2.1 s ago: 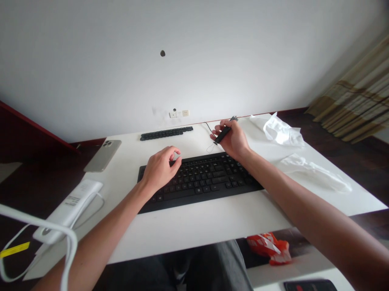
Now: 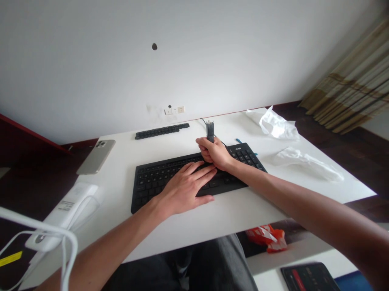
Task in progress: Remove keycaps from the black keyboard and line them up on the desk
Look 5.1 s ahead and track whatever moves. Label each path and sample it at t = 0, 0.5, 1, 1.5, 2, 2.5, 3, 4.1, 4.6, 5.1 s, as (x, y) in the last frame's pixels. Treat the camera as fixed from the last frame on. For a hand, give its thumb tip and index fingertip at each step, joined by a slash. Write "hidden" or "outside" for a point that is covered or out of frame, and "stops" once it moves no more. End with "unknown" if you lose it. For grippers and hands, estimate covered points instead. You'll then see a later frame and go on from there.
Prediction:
black keycap puller: (211, 139) (217, 142) (228, 134) (214, 138) (170, 136) (128, 130) (131, 130) (137, 130) stops
black keycap: hidden hidden hidden hidden hidden (204, 162) (197, 140) (187, 136) (182, 130) (183, 130)
left hand: (214, 198)/(217, 171) (214, 198)/(217, 170) (213, 198)/(218, 170) (200, 169)/(197, 146) (169, 146)/(168, 146) (134, 134)/(136, 138) (137, 134)/(138, 141) (142, 135)/(141, 143) stops
right hand: (195, 140)/(208, 150) (203, 136)/(214, 151) (216, 126)/(222, 143) (207, 135)/(207, 142) (201, 169)/(202, 159) (204, 163)/(204, 162) (193, 139)/(195, 139) (190, 133)/(187, 137) (188, 132)/(182, 131) (189, 131)/(185, 134)

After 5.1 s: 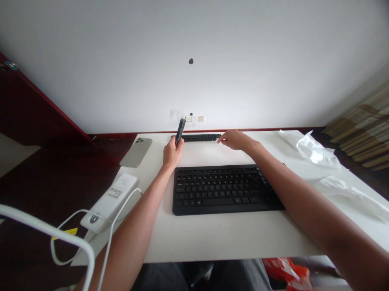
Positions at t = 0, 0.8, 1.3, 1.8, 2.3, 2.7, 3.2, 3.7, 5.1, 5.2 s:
black keycap puller: (180, 133) (181, 133) (178, 134) (190, 132) (262, 146) (277, 142) (260, 151) (264, 151) (259, 154) (260, 153)
left hand: (183, 139)/(181, 145) (183, 140)/(182, 144) (181, 139)/(180, 145) (194, 140)/(189, 146) (231, 172)/(227, 163) (273, 209)/(265, 176) (270, 207)/(258, 179) (270, 206)/(258, 179) (152, 148)/(150, 143) (152, 147)/(150, 143)
right hand: (224, 141)/(218, 144) (221, 142)/(214, 142) (223, 141)/(221, 142) (242, 161)/(238, 151) (264, 140)/(254, 149) (272, 132)/(267, 135) (250, 146)/(258, 152) (253, 143)/(263, 153) (249, 147)/(259, 155) (249, 147)/(259, 155)

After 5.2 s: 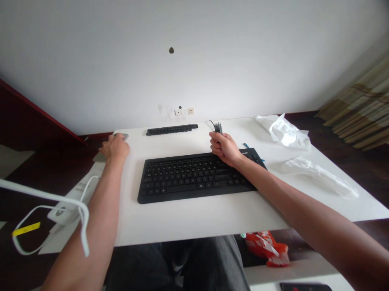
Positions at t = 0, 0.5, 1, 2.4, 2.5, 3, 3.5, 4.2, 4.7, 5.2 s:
black keycap puller: (219, 139) (220, 141) (220, 142) (229, 138) (229, 138) (230, 138) (230, 137) (237, 142) (242, 143) (243, 143)
left hand: (127, 142)/(126, 138) (137, 138)/(132, 133) (212, 166)/(213, 162) (221, 178)/(226, 169) (221, 178)/(226, 169) (221, 178)/(227, 170) (221, 178)/(227, 169) (220, 176)/(224, 168) (220, 176)/(223, 163) (228, 193)/(223, 165)
right hand: (208, 135)/(220, 142) (210, 133)/(217, 143) (210, 137)/(216, 142) (217, 134)/(226, 139) (217, 134)/(227, 139) (219, 133)/(229, 138) (219, 133)/(231, 137) (224, 139)/(225, 155) (228, 156)/(229, 162) (231, 155)/(224, 159)

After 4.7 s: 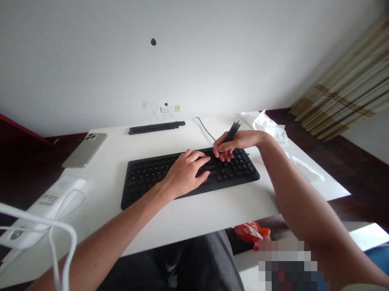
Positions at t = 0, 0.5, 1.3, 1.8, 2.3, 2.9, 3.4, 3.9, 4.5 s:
left hand: (209, 172)/(211, 159) (218, 188)/(211, 161) (217, 186)/(214, 164) (217, 185)/(215, 163) (217, 185)/(216, 162) (216, 187)/(217, 162) (217, 193)/(215, 161) stops
right hand: (216, 151)/(217, 158) (219, 150)/(212, 154) (214, 158)/(217, 162) (216, 157)/(220, 161) (216, 160)/(220, 163) (206, 152)/(219, 161) (207, 149)/(221, 158) stops

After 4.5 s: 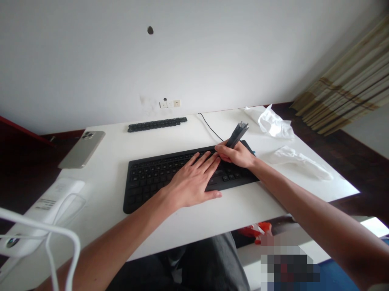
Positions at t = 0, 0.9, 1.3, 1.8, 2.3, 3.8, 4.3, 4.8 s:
black keycap puller: (235, 137) (235, 138) (236, 138) (247, 126) (245, 129) (259, 125) (266, 125) (229, 137)
left hand: (222, 195)/(220, 160) (223, 193)/(222, 158) (222, 192)/(221, 158) (221, 192)/(223, 154) (221, 192)/(221, 154) (101, 140)/(98, 135) (125, 125)/(123, 113) (212, 156)/(208, 121)
right hand: (213, 146)/(229, 157) (213, 147)/(228, 156) (213, 147)/(228, 155) (219, 138)/(235, 148) (221, 135)/(235, 145) (234, 123)/(229, 133) (239, 118)/(237, 120) (201, 130)/(208, 156)

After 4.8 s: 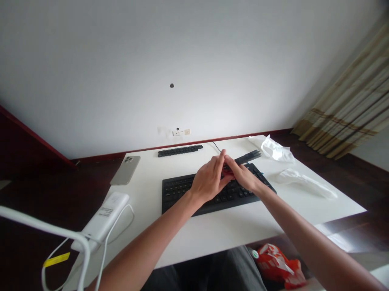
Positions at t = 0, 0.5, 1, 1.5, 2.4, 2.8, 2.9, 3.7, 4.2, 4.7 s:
black keycap puller: (243, 160) (156, 141) (153, 145) (154, 144) stops
left hand: (232, 174)/(227, 150) (158, 149)/(158, 150) (156, 151)/(157, 154) (157, 150)/(158, 154) (157, 150)/(159, 155) stops
right hand: (223, 155)/(228, 174) (250, 175)/(254, 175) (243, 173)/(239, 170) (200, 156)/(199, 156) (203, 155)/(203, 155) (204, 156)/(202, 157) (204, 156)/(202, 157) (205, 150)/(202, 150) (204, 151)/(200, 150) (195, 150)/(194, 150)

